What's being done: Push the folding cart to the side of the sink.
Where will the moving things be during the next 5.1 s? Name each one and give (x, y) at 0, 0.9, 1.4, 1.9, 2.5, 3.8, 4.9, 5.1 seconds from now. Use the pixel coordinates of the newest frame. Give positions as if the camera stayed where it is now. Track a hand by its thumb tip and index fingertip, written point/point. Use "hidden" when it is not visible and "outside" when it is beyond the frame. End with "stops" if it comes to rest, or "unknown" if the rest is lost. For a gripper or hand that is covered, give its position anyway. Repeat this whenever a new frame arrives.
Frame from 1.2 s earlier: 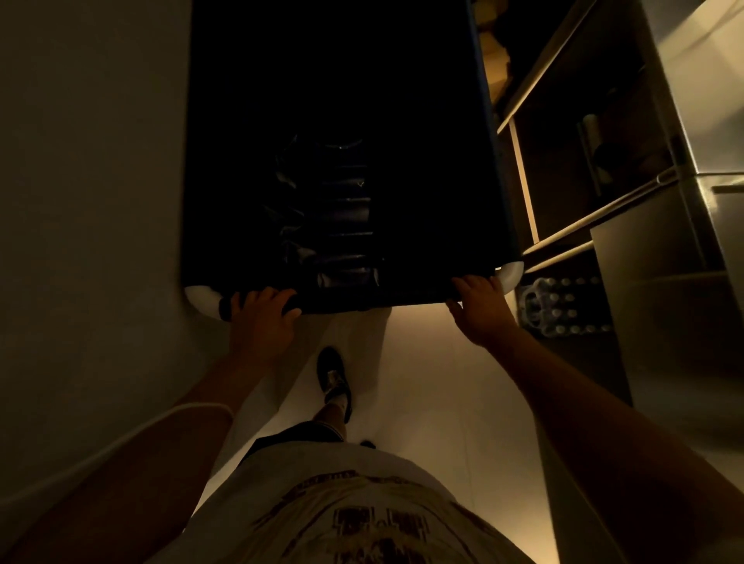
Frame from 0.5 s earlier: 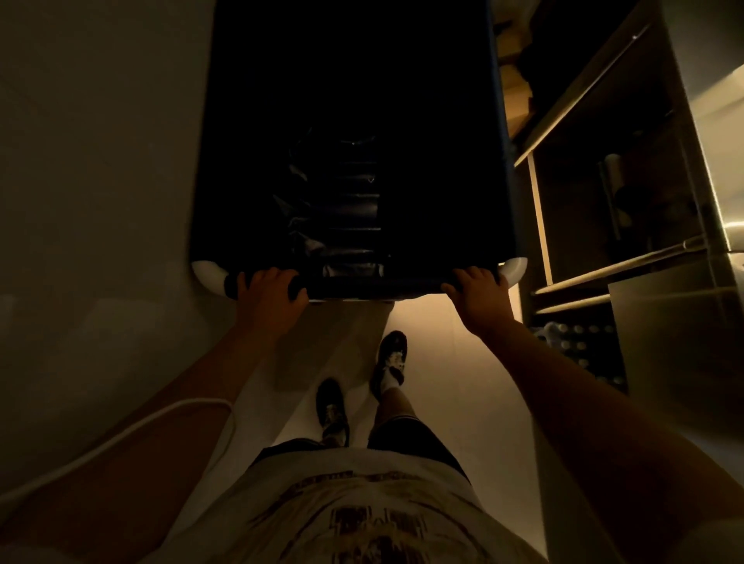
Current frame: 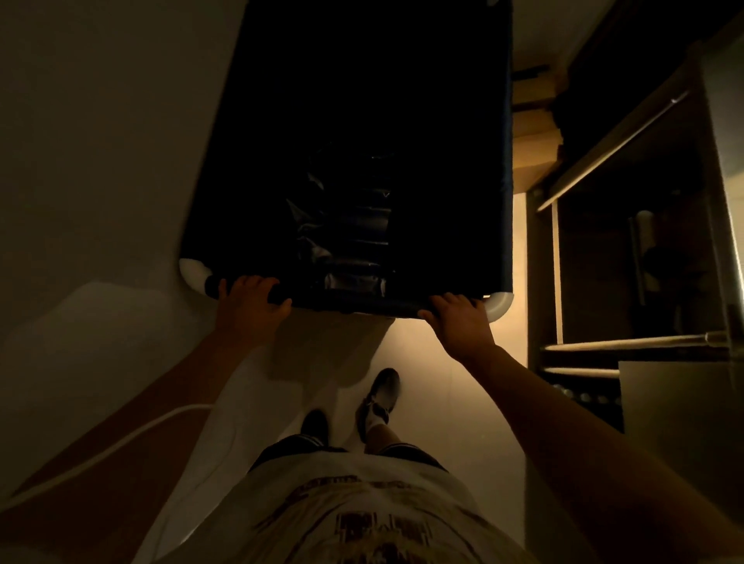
dark blue fabric folding cart: (363, 145) (367, 63) (365, 25) outside outside outside outside outside
left hand: (288, 300)/(274, 285) (303, 217)/(290, 209) (310, 175)/(297, 171) (316, 141)/(303, 138) (325, 91)/(313, 86) (358, 75)/(350, 83) stops
right hand: (424, 310)/(430, 301) (430, 224)/(435, 222) (433, 180)/(436, 181) (437, 149)/(440, 151) (441, 98)/(443, 103) (440, 86)/(445, 94) (434, 87)/(446, 94) (434, 86)/(445, 95)

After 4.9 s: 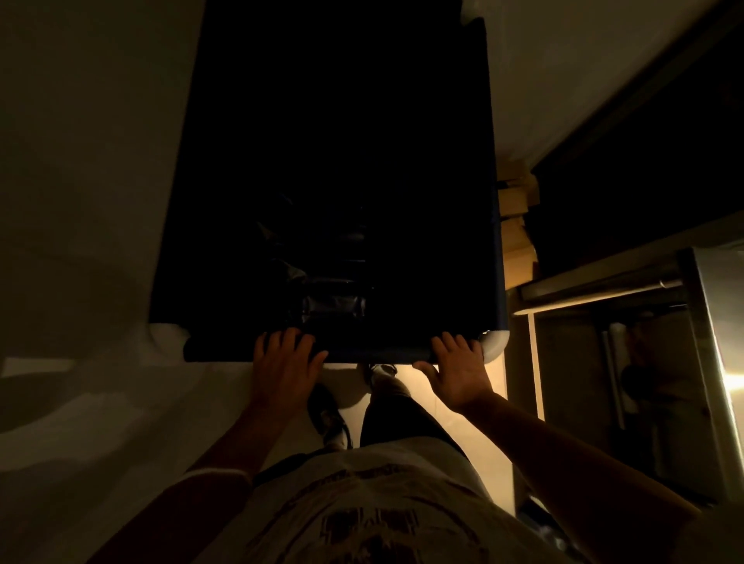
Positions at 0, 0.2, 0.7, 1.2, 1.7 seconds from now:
right hand: (418, 360)/(430, 344) (418, 357)/(429, 345) (418, 360)/(421, 338) (416, 366)/(416, 350) (416, 363)/(423, 342)

